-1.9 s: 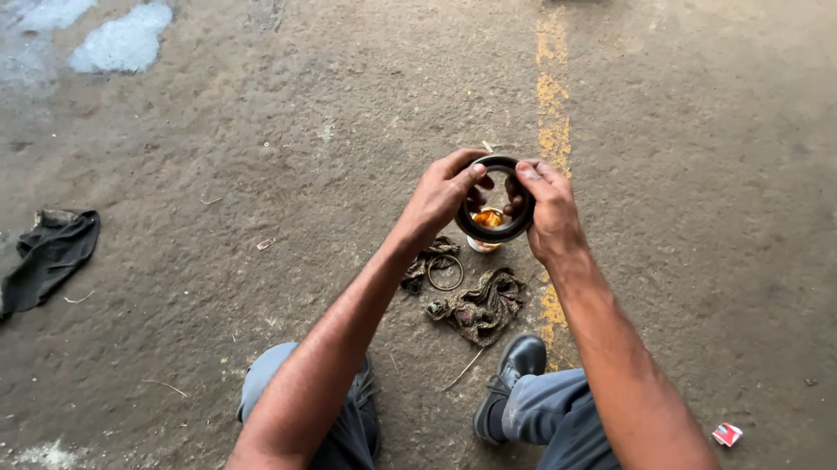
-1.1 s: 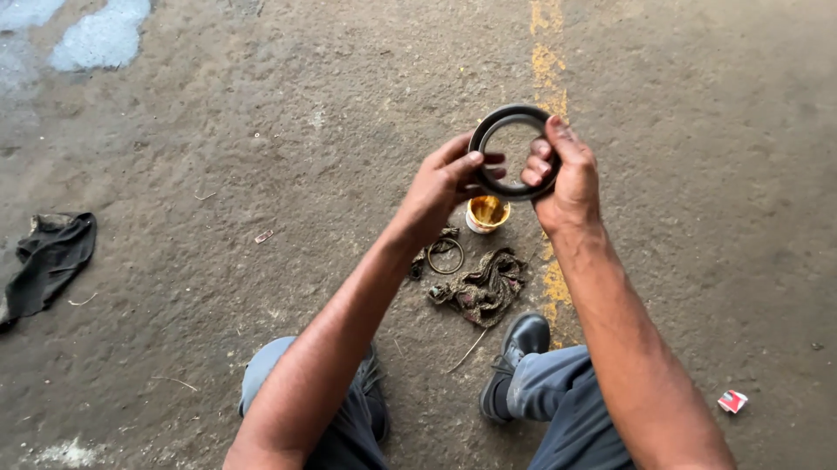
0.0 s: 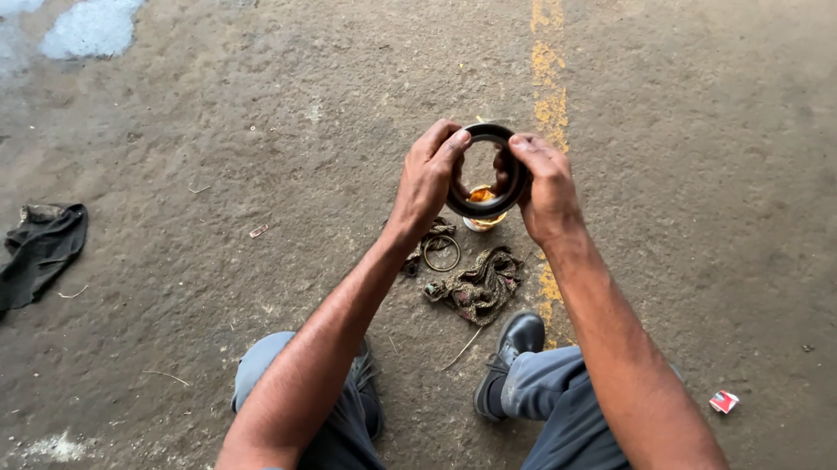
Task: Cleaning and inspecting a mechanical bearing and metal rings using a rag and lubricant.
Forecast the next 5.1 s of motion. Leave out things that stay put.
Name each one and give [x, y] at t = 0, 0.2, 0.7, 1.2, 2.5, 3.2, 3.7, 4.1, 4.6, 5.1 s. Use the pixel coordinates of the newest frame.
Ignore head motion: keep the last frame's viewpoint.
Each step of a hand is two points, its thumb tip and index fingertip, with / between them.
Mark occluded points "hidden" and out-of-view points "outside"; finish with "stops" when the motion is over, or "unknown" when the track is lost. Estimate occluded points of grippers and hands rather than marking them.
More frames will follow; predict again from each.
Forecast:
black-rimmed metal bearing ring: [485, 171] [480, 183] [506, 151] [437, 149] [413, 157] [428, 122] [448, 133] [458, 138] [464, 152] [466, 163]
thin metal ring: [441, 253] [441, 253] [441, 253] [441, 253] [441, 253] [433, 138] hidden hidden hidden hidden
left hand: [462, 130]/[468, 141] [464, 136]/[465, 151] [470, 146]/[482, 107] [439, 128]/[448, 143] [380, 127]/[394, 153] [393, 103]/[416, 107] [423, 104]/[443, 108] [435, 108]/[440, 114] [445, 108]/[451, 119] [455, 119]/[458, 127]
right hand: [519, 139]/[505, 144] [506, 144]/[495, 155] [544, 121]/[526, 124] [492, 153]/[488, 162] [432, 214]/[431, 202] [447, 157]/[445, 144] [499, 101]/[478, 97] [496, 117]/[486, 107] [488, 119]/[479, 111] [488, 125]/[478, 123]

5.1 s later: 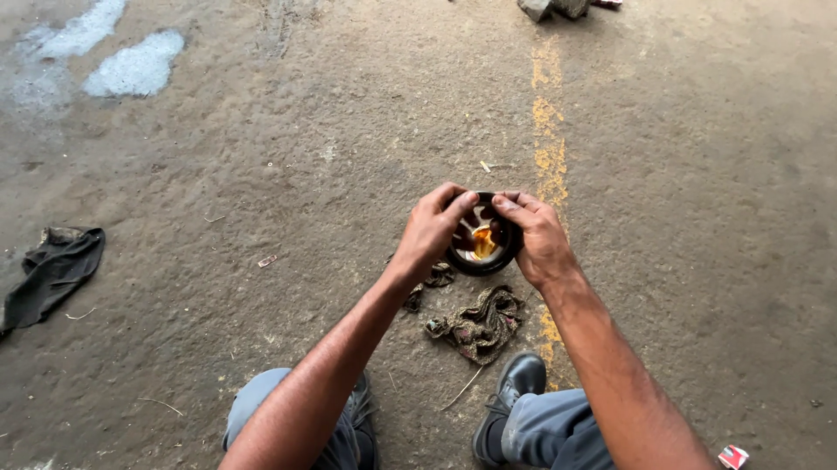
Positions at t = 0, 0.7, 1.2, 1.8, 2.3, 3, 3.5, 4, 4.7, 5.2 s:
black-rimmed metal bearing ring: [480, 234] [477, 231] [476, 232] [481, 224] [482, 217] [480, 213] [477, 218] [475, 221] [480, 202] [475, 215]
left hand: [471, 195]/[473, 200] [460, 199]/[467, 197] [470, 197]/[467, 199] [469, 189]/[471, 188] [472, 185]/[471, 184] [478, 185]/[477, 180] [465, 184]/[471, 178] [476, 190]/[472, 184] [457, 179]/[465, 167] [471, 184]/[476, 180]
right hand: [502, 200]/[492, 197] [501, 200]/[491, 198] [496, 201]/[487, 203] [505, 194]/[496, 191] [509, 188]/[499, 182] [510, 191]/[500, 185] [503, 192]/[492, 187] [502, 196]/[493, 191] [521, 184]/[509, 183] [505, 191]/[496, 186]

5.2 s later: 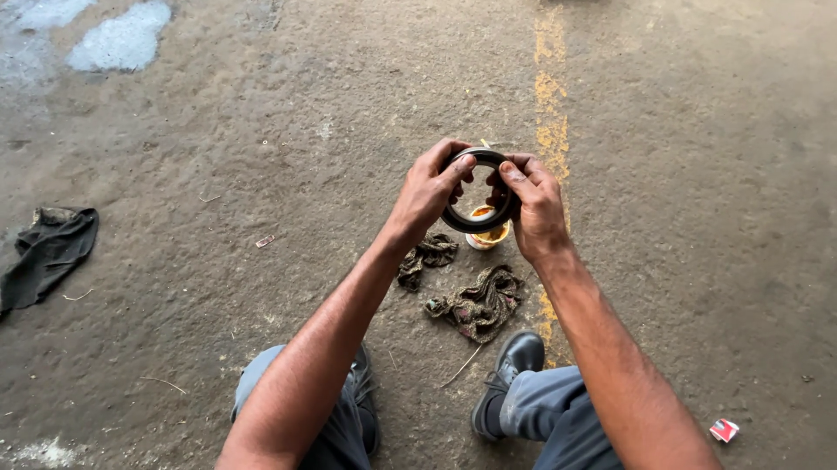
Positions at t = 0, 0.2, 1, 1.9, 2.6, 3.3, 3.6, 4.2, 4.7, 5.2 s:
black-rimmed metal bearing ring: [476, 191] [476, 192] [475, 198] [473, 200] [491, 196] [445, 202] [448, 188] [454, 167] [478, 199] [549, 180]
large dirty patterned rag: [480, 304] [480, 304] [480, 304] [480, 304] [480, 304] [480, 304] [477, 281] [515, 203] [517, 323] [503, 267]
left hand: [471, 158]/[476, 153] [471, 158]/[476, 154] [482, 167]/[475, 162] [472, 167]/[470, 162] [468, 157]/[483, 179] [443, 173]/[452, 184] [449, 168]/[456, 177] [436, 138]/[454, 150] [465, 157]/[481, 207] [502, 172]/[519, 184]
right hand: [507, 165]/[498, 160] [507, 164]/[500, 161] [498, 173]/[487, 166] [499, 172]/[489, 173] [525, 145]/[509, 164] [459, 302]/[459, 297] [459, 321]/[464, 317] [537, 163]/[519, 156] [510, 170]/[506, 183] [577, 173]/[549, 159]

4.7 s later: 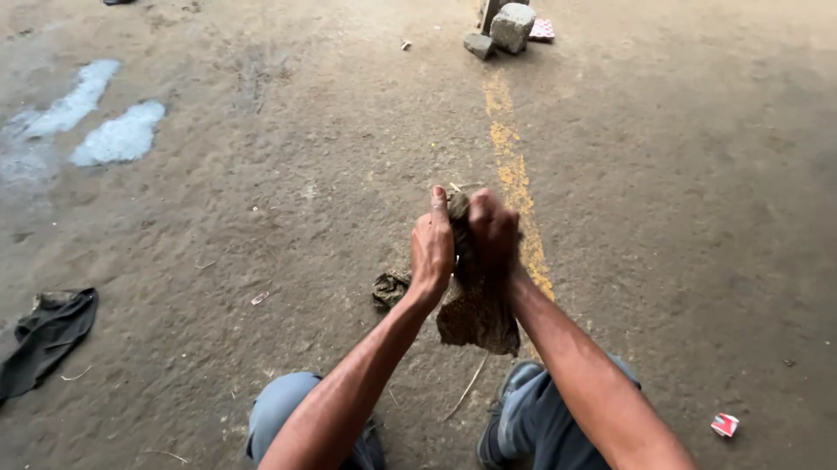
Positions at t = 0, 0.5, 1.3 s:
black-rimmed metal bearing ring: [452, 228] [512, 206] [460, 209]
large dirty patterned rag: [479, 294] [472, 268] [443, 224]
left hand: [435, 192]/[457, 236] [467, 199]/[486, 210] [432, 182]/[428, 180]
right hand: [477, 199]/[476, 212] [539, 199]/[511, 190] [505, 187]/[467, 191]

